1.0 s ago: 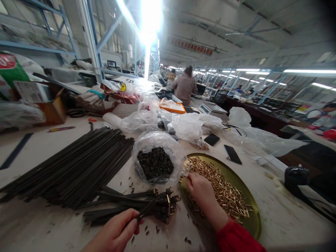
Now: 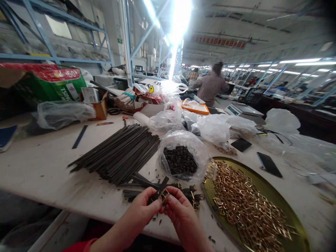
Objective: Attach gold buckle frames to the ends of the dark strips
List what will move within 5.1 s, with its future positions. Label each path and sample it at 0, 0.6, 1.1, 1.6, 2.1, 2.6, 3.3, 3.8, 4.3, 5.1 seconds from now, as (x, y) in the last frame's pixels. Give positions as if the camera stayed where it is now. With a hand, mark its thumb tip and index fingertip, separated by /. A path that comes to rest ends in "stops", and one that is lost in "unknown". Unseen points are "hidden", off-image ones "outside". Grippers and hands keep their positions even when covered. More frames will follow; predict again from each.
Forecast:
dark strip: (156, 195) (155, 193) (156, 197) (160, 194) (158, 194) (163, 198) (158, 199) (160, 212) (156, 211) (153, 206)
gold buckle frame: (164, 198) (160, 200) (163, 198) (169, 192) (167, 193) (174, 193) (163, 201) (160, 212) (163, 212) (164, 202)
left hand: (165, 199)/(161, 203) (165, 196)/(161, 199) (167, 201)/(161, 206) (170, 197)/(166, 200) (170, 197)/(165, 202) (161, 199)/(161, 208) (166, 200)/(162, 205) (162, 211)/(158, 215) (163, 211)/(160, 215) (162, 204)/(161, 202)
right hand: (168, 196)/(166, 192) (162, 198)/(162, 194) (165, 201)/(165, 195) (170, 197)/(170, 188) (167, 195)/(166, 189) (177, 193)/(176, 186) (167, 200)/(166, 200) (164, 215)/(160, 216) (169, 214)/(169, 218) (166, 208)/(163, 201)

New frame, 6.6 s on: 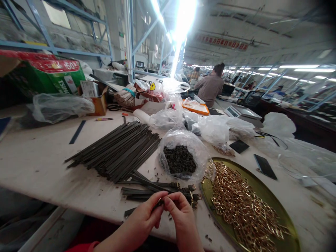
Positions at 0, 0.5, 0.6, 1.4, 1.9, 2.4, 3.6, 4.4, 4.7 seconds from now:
dark strip: (158, 204) (133, 210) (132, 209) (153, 188) (159, 189) (160, 190) (161, 198) (158, 211) (156, 214)
gold buckle frame: (162, 202) hidden hidden hidden hidden hidden hidden (161, 206) (161, 208)
small black keeper loop: hidden hidden hidden hidden (165, 186) (166, 187) (166, 197) (160, 215) (158, 216)
left hand: (162, 206)/(166, 196) (165, 202)/(169, 191) (165, 200)/(169, 192) (164, 181)/(160, 187) (166, 187)/(162, 193) (166, 189)/(163, 194) (163, 198)/(163, 204) (159, 211)/(161, 191) (160, 206)/(158, 191)
right hand: (166, 199)/(167, 204) (168, 193)/(169, 198) (169, 191)/(170, 197) (176, 170)/(175, 169) (167, 190)/(169, 188) (170, 188)/(170, 190) (169, 192)/(168, 193) (163, 208)/(155, 204) (162, 211)/(161, 201)

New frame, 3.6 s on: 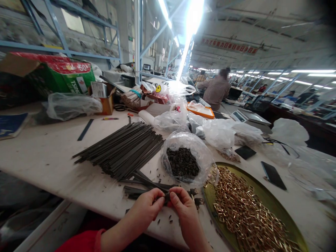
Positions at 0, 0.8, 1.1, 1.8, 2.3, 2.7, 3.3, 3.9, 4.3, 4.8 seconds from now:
dark strip: (163, 199) (159, 212) (157, 215) (164, 212) (162, 222) (161, 227) (161, 230) (161, 242) (164, 222) (151, 203)
gold buckle frame: hidden (163, 207) (163, 209) (175, 214) (180, 218) (180, 222) (180, 228) (178, 223) (176, 220) hidden
small black keeper loop: (167, 198) (161, 215) (159, 217) (170, 212) (168, 222) (166, 225) (165, 228) (164, 239) (168, 222) hidden
left hand: (165, 199)/(164, 204) (160, 212)/(163, 191) (162, 207)/(160, 191) (172, 216)/(164, 218) (167, 224)/(164, 219) (167, 226)/(162, 223) (168, 230)/(165, 227) (168, 238)/outside (162, 217)/(157, 226) (145, 156)/(145, 157)
right hand: (171, 194)/(170, 194) (164, 208)/(157, 204) (164, 211)/(162, 201) (163, 216)/(168, 212) (170, 213)/(169, 220) (170, 220)/(168, 222) (168, 224)/(168, 227) (169, 233)/(163, 225) (178, 220)/(171, 215) (177, 191)/(178, 179)

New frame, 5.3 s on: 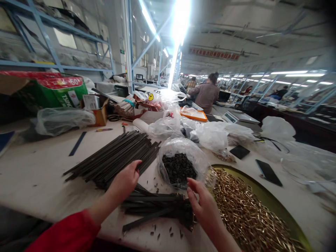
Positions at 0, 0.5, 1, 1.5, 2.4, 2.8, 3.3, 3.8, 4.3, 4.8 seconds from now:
dark strip: (143, 165) (156, 198) (157, 202) (151, 220) (153, 209) (154, 212) (152, 222) (154, 204) (157, 212) (172, 203)
small black keeper loop: hidden hidden (178, 178) (170, 190) (172, 192) (171, 193) (168, 196) (166, 198) (159, 211) hidden
left hand: (136, 170)/(140, 164) (152, 206)/(151, 204) (153, 208)/(152, 208) (157, 211)/(161, 211) (158, 215)/(163, 207) (160, 219)/(165, 211) (160, 215)/(162, 218) (155, 205)/(152, 214) (158, 215)/(158, 227) (169, 207)/(168, 206)
right hand: (189, 188)/(186, 181) (180, 173)/(178, 172) (181, 175)/(180, 175) (171, 186)/(173, 186) (174, 193)/(173, 187) (172, 193)/(171, 189) (168, 196)/(167, 192) (170, 195)/(167, 193) (162, 211)/(161, 208) (190, 205)/(188, 201)

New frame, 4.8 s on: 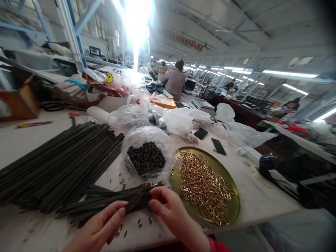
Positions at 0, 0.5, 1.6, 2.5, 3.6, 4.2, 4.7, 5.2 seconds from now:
dark strip: (132, 204) (137, 207) (113, 202) (107, 216) (104, 227) (106, 219) (103, 227) (109, 211)
gold buckle frame: hidden hidden (128, 205) (121, 211) (117, 233) (117, 223) (117, 224) (124, 213)
left hand: (126, 211)/(129, 207) (134, 216)/(128, 231) (125, 205)/(122, 212) (122, 216)/(118, 219) (118, 238)/(113, 239) (114, 226)/(116, 224) (112, 232)/(107, 240) (111, 219)/(108, 236)
right hand: (152, 200)/(152, 195) (188, 175)/(186, 174) (126, 206)/(129, 210) (119, 211)/(123, 213) (117, 225)/(118, 234) (116, 226)/(120, 218) (111, 231)/(113, 222) (123, 215)/(128, 212)

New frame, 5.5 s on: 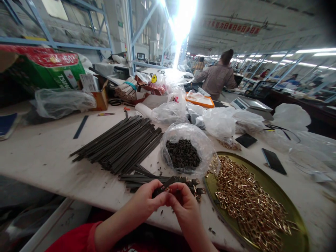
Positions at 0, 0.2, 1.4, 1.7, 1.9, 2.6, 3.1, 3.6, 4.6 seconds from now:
dark strip: (159, 190) (159, 191) (159, 193) (159, 195) (159, 195) (157, 194) (159, 194) (158, 195) (161, 196)
gold buckle frame: (167, 190) (168, 191) (167, 194) (167, 195) (167, 195) (164, 195) (164, 195) (167, 197) (168, 198)
left hand: (168, 194)/(164, 200) (168, 193)/(165, 200) (163, 196)/(160, 201) (162, 198)/(161, 202) (162, 198)/(161, 202) (159, 198)/(160, 201) (161, 196)/(161, 201) (163, 197)/(161, 202) (165, 198)/(163, 205)
right hand: (168, 194)/(171, 190) (167, 196)/(169, 192) (170, 200)/(165, 189) (168, 201)/(163, 194) (167, 200)/(163, 192) (168, 199)/(164, 202) (169, 198)/(165, 202) (171, 200)/(168, 202) (171, 199)/(170, 204)

